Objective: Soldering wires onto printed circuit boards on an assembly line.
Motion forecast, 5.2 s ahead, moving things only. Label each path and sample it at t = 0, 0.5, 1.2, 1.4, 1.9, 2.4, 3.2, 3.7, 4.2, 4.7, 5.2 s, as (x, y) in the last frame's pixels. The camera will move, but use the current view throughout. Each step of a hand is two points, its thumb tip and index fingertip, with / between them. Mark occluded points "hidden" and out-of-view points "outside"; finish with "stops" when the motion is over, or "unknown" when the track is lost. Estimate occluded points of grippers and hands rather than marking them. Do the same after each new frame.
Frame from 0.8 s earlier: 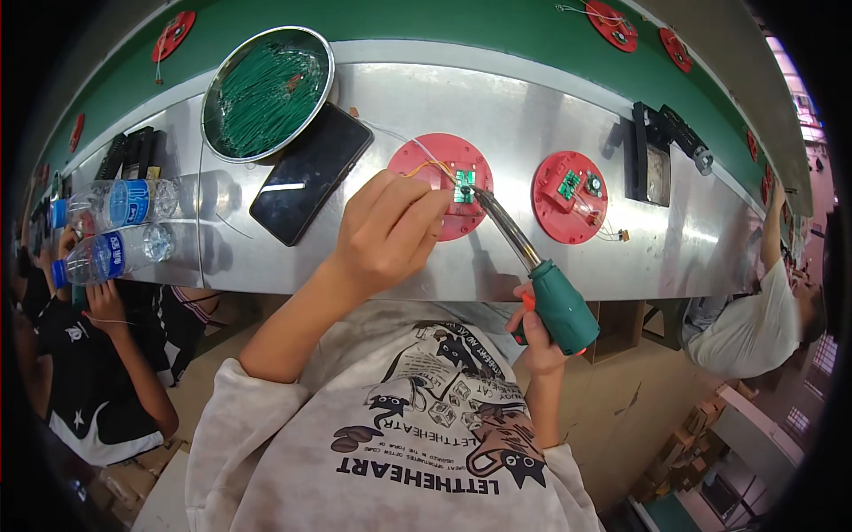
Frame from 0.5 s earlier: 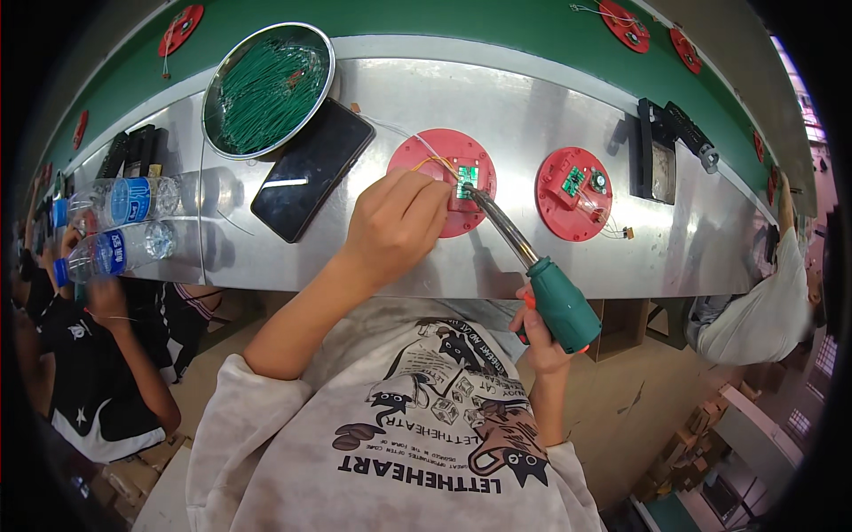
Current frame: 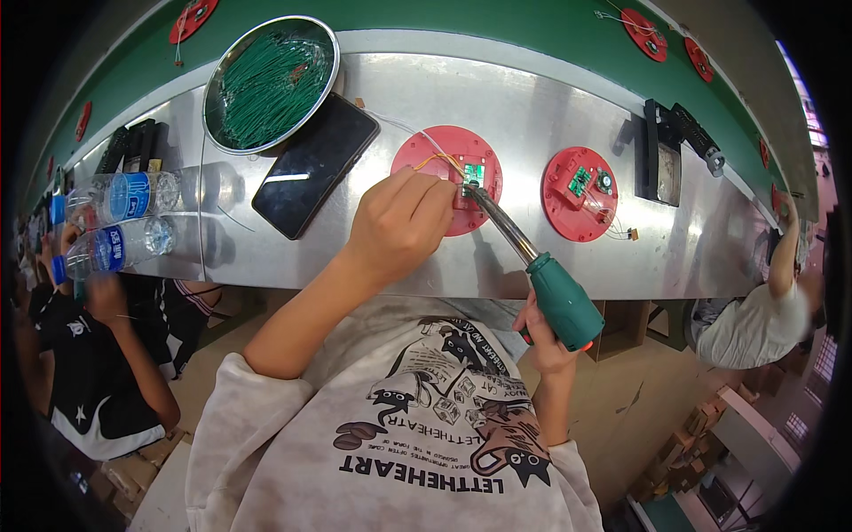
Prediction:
green soldering gun with orange trigger: (559, 297) (590, 296) (629, 301) (655, 317) (668, 313) (670, 300) (687, 293) (692, 304) (689, 301) (692, 306) (572, 277)
red round base with circuit board: (447, 180) (447, 180) (462, 177) (490, 58) outside outside outside outside outside outside hidden
red round base with circuit board: (644, 35) (644, 35) (644, 35) (644, 35) (697, 74) (680, 57) (409, 188) (422, 159) stops
short green wire: hidden hidden hidden hidden hidden hidden hidden hidden hidden (308, 70) (431, 166)
left hand: (442, 201)/(445, 193) (442, 203)/(444, 195) (460, 208)/(482, 157) (479, 77)/(496, 26) (689, 76)/(676, 60) (633, 35)/(614, 33) (430, 184)/(431, 165) (426, 170)/(441, 142) (301, 73)/(296, 74) (320, 82)/(316, 75) (422, 179)/(423, 169)
right hand: (529, 310)/(533, 282) (562, 309)/(558, 285) (608, 304)/(607, 280) (637, 311)/(639, 288) (660, 308)/(655, 289) (665, 290)/(659, 272) (681, 283)/(669, 267) (685, 296)/(674, 276) (686, 293)/(676, 275) (682, 300)/(672, 278) (534, 298)/(542, 272)

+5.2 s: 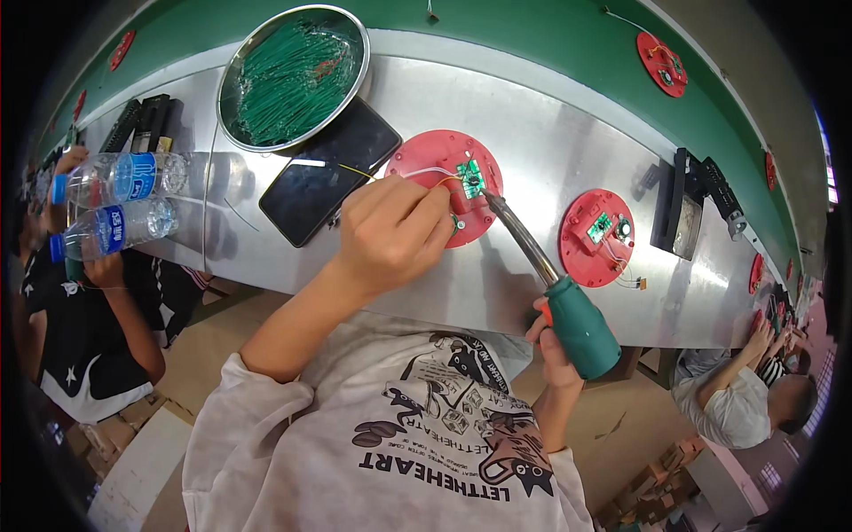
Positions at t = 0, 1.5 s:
green soldering gun with orange trigger: (575, 319) (598, 314)
right hand: (533, 334)/(546, 309) (562, 328)/(561, 298)

